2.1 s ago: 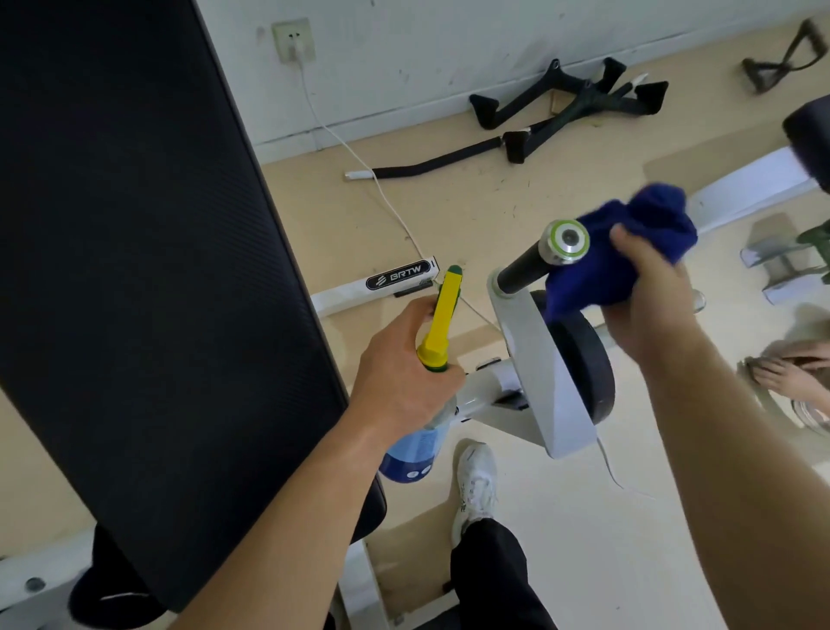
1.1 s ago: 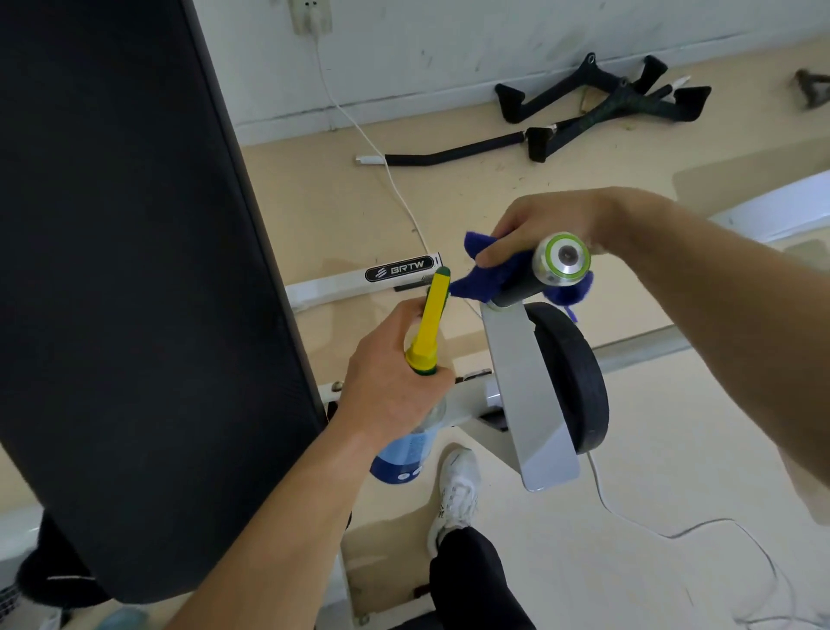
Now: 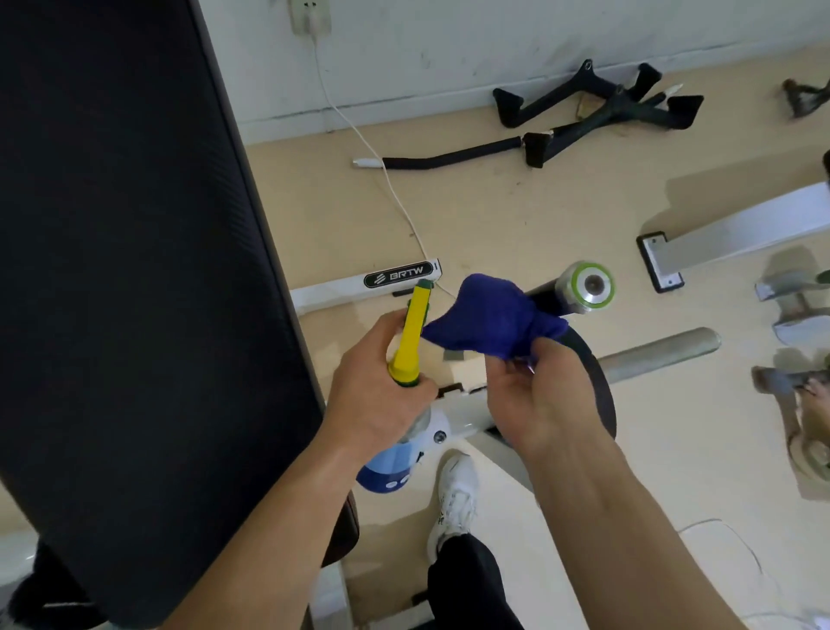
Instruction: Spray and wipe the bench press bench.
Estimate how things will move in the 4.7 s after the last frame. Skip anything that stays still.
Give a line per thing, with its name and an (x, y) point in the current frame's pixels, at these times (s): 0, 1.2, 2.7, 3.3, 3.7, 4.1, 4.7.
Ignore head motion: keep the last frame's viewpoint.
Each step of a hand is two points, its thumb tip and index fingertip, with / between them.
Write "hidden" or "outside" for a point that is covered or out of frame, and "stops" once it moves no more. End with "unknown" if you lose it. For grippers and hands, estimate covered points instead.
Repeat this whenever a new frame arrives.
blue spray bottle with yellow trigger head: (398, 418) outside outside outside outside outside outside
dark blue cloth: (493, 318) outside outside outside outside outside outside
left hand: (426, 377)/(428, 320) outside outside outside outside outside outside
right hand: (515, 337)/(517, 311) outside outside outside outside outside outside

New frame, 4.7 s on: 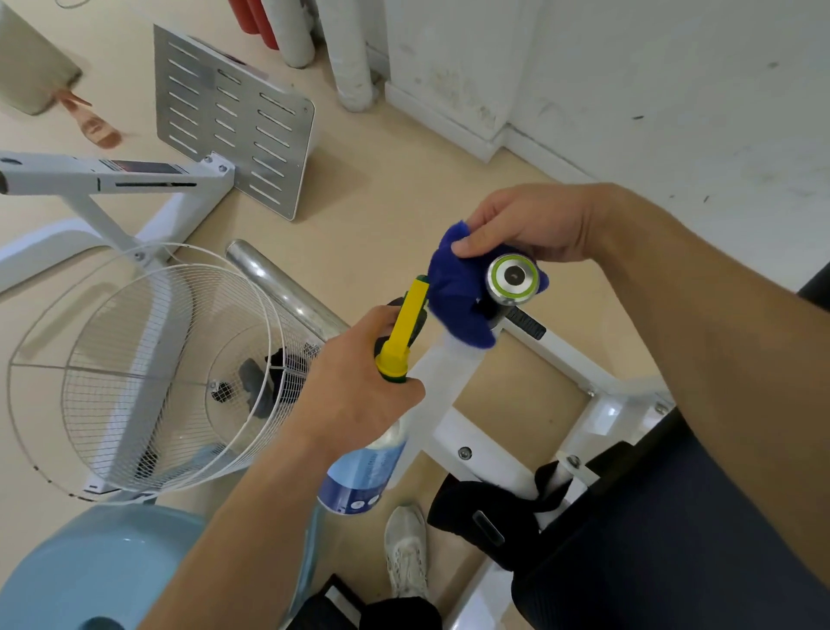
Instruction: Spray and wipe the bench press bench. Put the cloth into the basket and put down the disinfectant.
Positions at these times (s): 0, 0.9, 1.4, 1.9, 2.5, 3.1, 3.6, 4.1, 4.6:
blue spray bottle with yellow trigger head: (376, 422) (372, 431) (379, 414) (374, 424) (366, 396) (336, 424) (321, 509) outside outside
dark blue cloth: (464, 286) (489, 307) (479, 306) (448, 293) (516, 307) (465, 296) (496, 383) (409, 549) outside
left hand: (411, 380)/(417, 328) (405, 384)/(402, 335) (414, 364)/(413, 313) (407, 382)/(409, 338) (407, 381)/(439, 319) (379, 405)/(407, 340) (365, 470)/(375, 403) outside unknown
right hand: (452, 258)/(474, 275) (511, 319)/(501, 306) (503, 280)/(485, 298) (432, 254)/(468, 269) (542, 277)/(515, 279) (477, 323)/(485, 306) (499, 387)/(498, 358) (403, 599)/(349, 567) outside

